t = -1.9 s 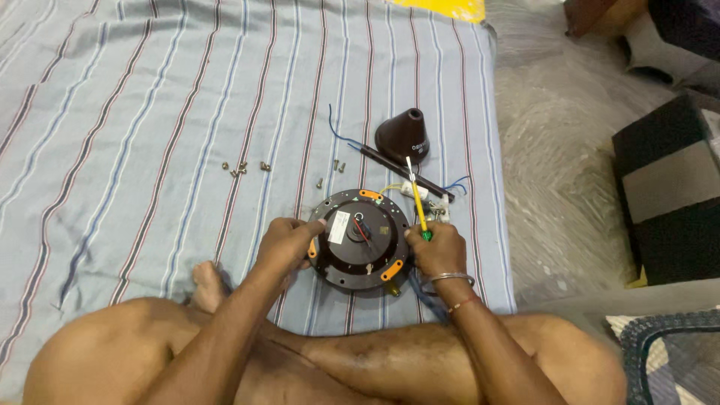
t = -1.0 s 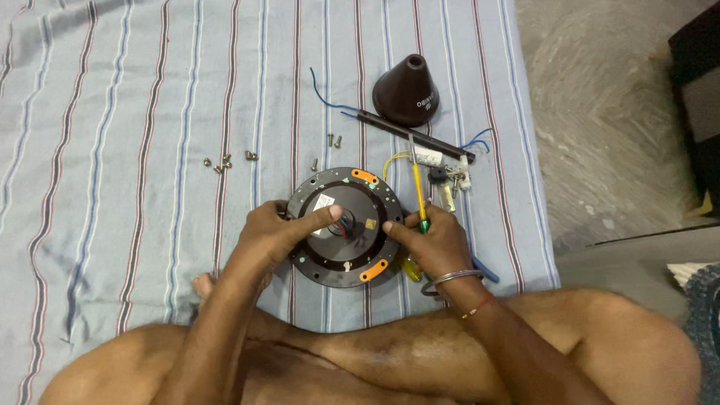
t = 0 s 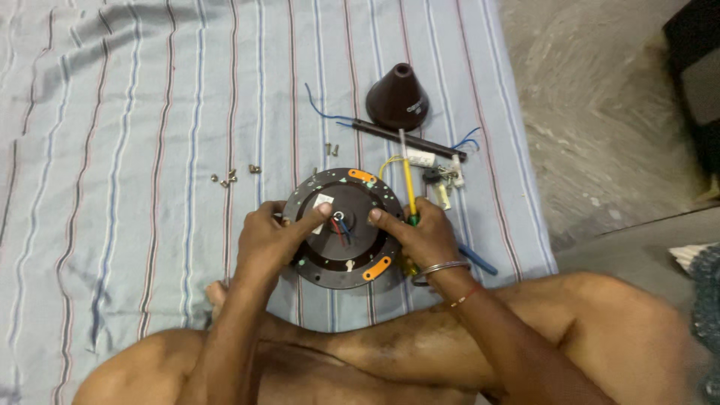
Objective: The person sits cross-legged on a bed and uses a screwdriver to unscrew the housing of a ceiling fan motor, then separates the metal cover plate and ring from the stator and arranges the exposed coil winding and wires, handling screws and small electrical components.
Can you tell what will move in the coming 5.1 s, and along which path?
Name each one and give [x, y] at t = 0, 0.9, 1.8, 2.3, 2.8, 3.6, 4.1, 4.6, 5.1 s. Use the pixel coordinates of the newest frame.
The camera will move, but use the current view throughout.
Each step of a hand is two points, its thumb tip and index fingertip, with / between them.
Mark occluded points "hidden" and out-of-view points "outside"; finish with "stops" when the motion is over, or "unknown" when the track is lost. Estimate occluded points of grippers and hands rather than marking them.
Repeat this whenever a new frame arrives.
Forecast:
green-handled screwdriver with yellow shaft: [412, 202] [437, 246] stops
round metal motor cover plate: [343, 226] [339, 261] [338, 242] [339, 238] [339, 238] [340, 230] [327, 349] [228, 367] [246, 369]
green and silver rotor ring: hidden hidden hidden hidden hidden hidden hidden [235, 350] [255, 360]
left hand: [324, 213]/[288, 216] [293, 244]/[284, 243] [326, 247]/[282, 223] [340, 243]/[283, 222] [330, 219]/[280, 223] [293, 204]/[281, 207] [229, 297]/[235, 257] [155, 303]/[206, 279] [140, 340]/[236, 287]
right hand: [372, 215]/[405, 228] [396, 252]/[403, 238] [371, 234]/[388, 230] [370, 231]/[387, 227] [384, 217]/[389, 222] [399, 210]/[389, 195] outside/[382, 353] outside outside

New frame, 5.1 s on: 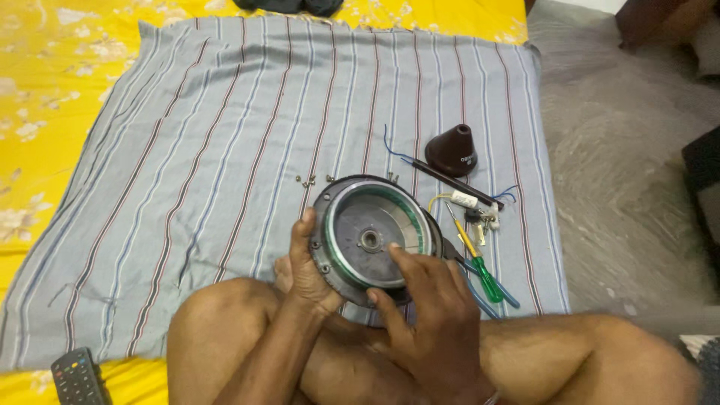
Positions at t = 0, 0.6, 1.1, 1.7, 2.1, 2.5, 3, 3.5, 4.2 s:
round metal motor cover plate: [371, 240] [358, 235] [356, 233] [347, 228] [281, 201] [262, 182] [263, 173] [321, 208] [346, 244]
green and silver rotor ring: [378, 235] [370, 230] [366, 229] [353, 224] [282, 193] [264, 173] [267, 166] [329, 204] [350, 240]
motor housing with copper coil stator: [407, 238] [407, 238] [407, 238] [407, 238] [407, 238] [371, 236] [374, 225] [400, 238] [400, 238]
left hand: [304, 213]/[352, 209] [329, 221]/[359, 235] [321, 220]/[355, 230] [290, 214]/[326, 208] [210, 203]/[246, 173] [198, 184]/[228, 158] [200, 171]/[234, 149] [263, 196]/[300, 183] [280, 226]/[315, 208]
right hand: [375, 290]/[393, 245] [333, 274]/[344, 270] [330, 266]/[346, 261] [362, 266]/[368, 240] [403, 263]/[416, 235] [384, 219]/[388, 215] [382, 209]/[387, 202] [383, 240]/[395, 213] [502, 266]/[504, 251]

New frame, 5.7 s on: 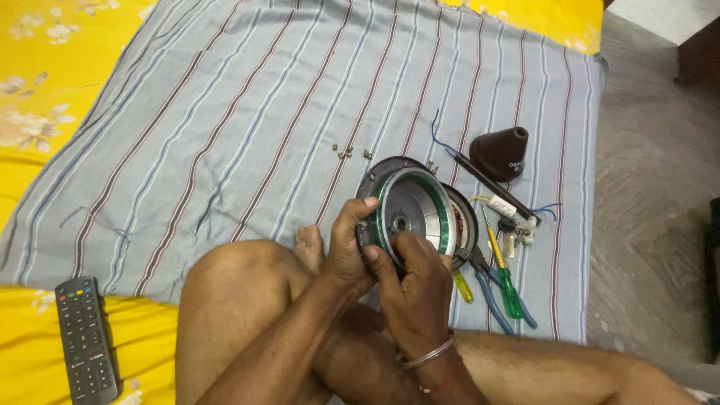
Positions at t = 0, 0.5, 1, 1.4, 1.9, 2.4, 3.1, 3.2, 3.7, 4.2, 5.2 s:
round metal motor cover plate: [403, 223] [411, 229] [408, 228] [350, 208] [339, 221] [336, 223] [337, 234] [337, 237] [347, 237] [331, 205] [335, 198]
green and silver rotor ring: [414, 219] [421, 228] [415, 224] [369, 210] [343, 220] [342, 223] [344, 239] [344, 240] [339, 229] [395, 268] [390, 132]
left hand: [368, 198]/[393, 216] [370, 206]/[404, 222] [354, 204]/[389, 221] [335, 185]/[356, 198] [331, 173]/[317, 190] [327, 173]/[321, 186] [333, 186]/[332, 207] [335, 188]/[334, 204] [334, 197]/[322, 209] [317, 161]/[315, 172] [323, 155]/[306, 147]
right hand: [369, 248]/[388, 256] [383, 242]/[398, 263] [367, 245]/[386, 269] [344, 225]/[358, 238] [309, 238]/[325, 237] [306, 237]/[323, 238] [311, 230]/[321, 233] [311, 231]/[320, 235] [305, 235]/[320, 239] [394, 259]/[393, 279] [371, 154]/[378, 150]

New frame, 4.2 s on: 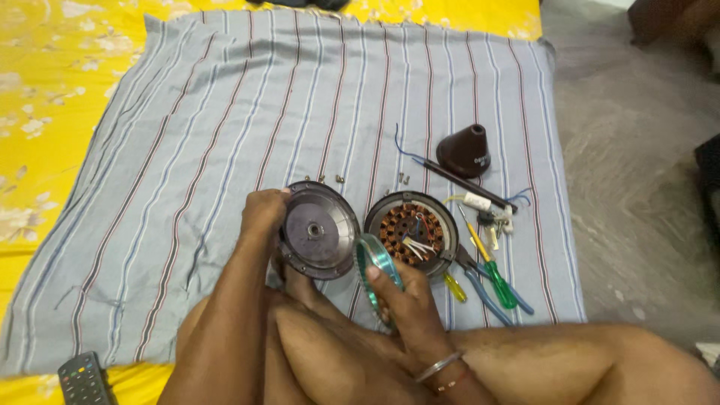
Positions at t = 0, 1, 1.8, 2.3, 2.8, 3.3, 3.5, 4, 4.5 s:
round metal motor cover plate: [315, 230] [323, 225] [238, 202] [243, 205] stops
green and silver rotor ring: [379, 278] [361, 149] [366, 154] stops
motor housing with copper coil stator: [411, 234] [411, 234] [411, 234] [411, 234] [465, 228] [442, 194] [445, 195] [453, 212] [452, 193]
left hand: [289, 191]/[290, 201] [294, 184]/[277, 180] [189, 194]/[175, 179] [222, 190]/[186, 170] [397, 202]/[398, 188] [378, 221]/[376, 216] [394, 217]/[386, 203] [423, 228]/[416, 204] [434, 249]/[406, 183]
right hand: [370, 270]/[374, 289] [343, 173]/[349, 168] [495, 241]/[499, 234] [459, 251]/[460, 247] [472, 253]/[472, 242] [454, 234]/[462, 218] [448, 243]/[459, 218] [444, 256]/[456, 246] [446, 245]/[456, 236]

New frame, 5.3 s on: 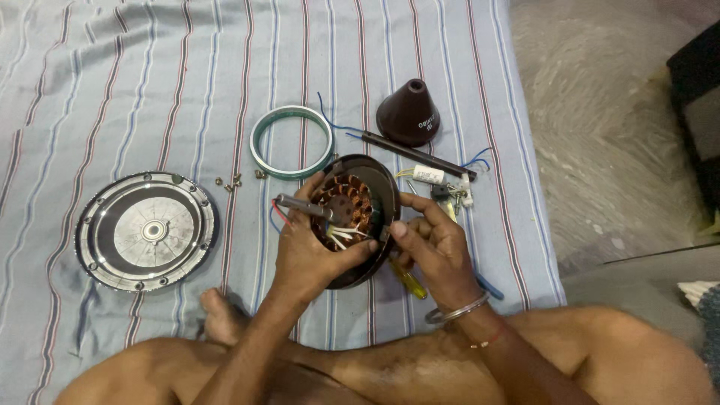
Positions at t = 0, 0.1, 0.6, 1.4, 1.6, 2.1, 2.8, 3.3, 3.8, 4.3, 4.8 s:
motor housing with copper coil stator: [348, 220] [351, 217] [357, 221] [360, 222] [372, 227] [371, 226] [372, 241] [380, 241] [379, 246] [378, 247] [367, 246]
left hand: [375, 248]/[318, 173] [377, 247]/[315, 168] [377, 253]/[322, 168] [375, 254]/[330, 176] [384, 263]/[344, 185] [386, 264]/[345, 186] [386, 282]/[374, 199] [321, 219]/[281, 141] [319, 215]/[336, 202] [312, 218]/[329, 207] [311, 210]/[323, 204]
right hand: [398, 229]/[396, 202] [399, 228]/[394, 197] [407, 225]/[397, 194] [418, 204]/[411, 172] [433, 199]/[424, 167] [421, 214]/[421, 168] [420, 202]/[397, 188] [438, 202]/[411, 190] [434, 197]/[408, 188] [429, 232]/[413, 187] [412, 245]/[401, 176]

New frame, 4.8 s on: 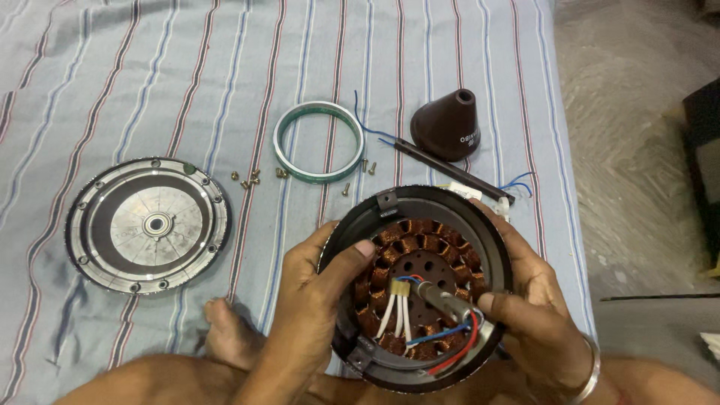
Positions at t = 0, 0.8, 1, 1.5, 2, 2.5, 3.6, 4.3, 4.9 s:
motor housing with copper coil stator: [414, 288] [409, 289] [408, 288] [411, 294] [411, 294] [412, 297] [418, 305] [409, 304] [428, 300]
left hand: [367, 247]/[377, 239] [354, 250]/[371, 237] [352, 250]/[369, 235] [354, 249]/[371, 233] [355, 255]/[373, 234] [352, 252]/[372, 236] [349, 268]/[372, 253] [345, 266]/[368, 245] [337, 233]/[379, 248]
right hand: [486, 304]/[466, 212] [474, 306]/[464, 205] [480, 303]/[467, 208] [480, 275]/[469, 208] [484, 291]/[469, 211] [485, 307]/[470, 213] [487, 294]/[472, 219] [489, 307]/[471, 218] [491, 281]/[506, 216]

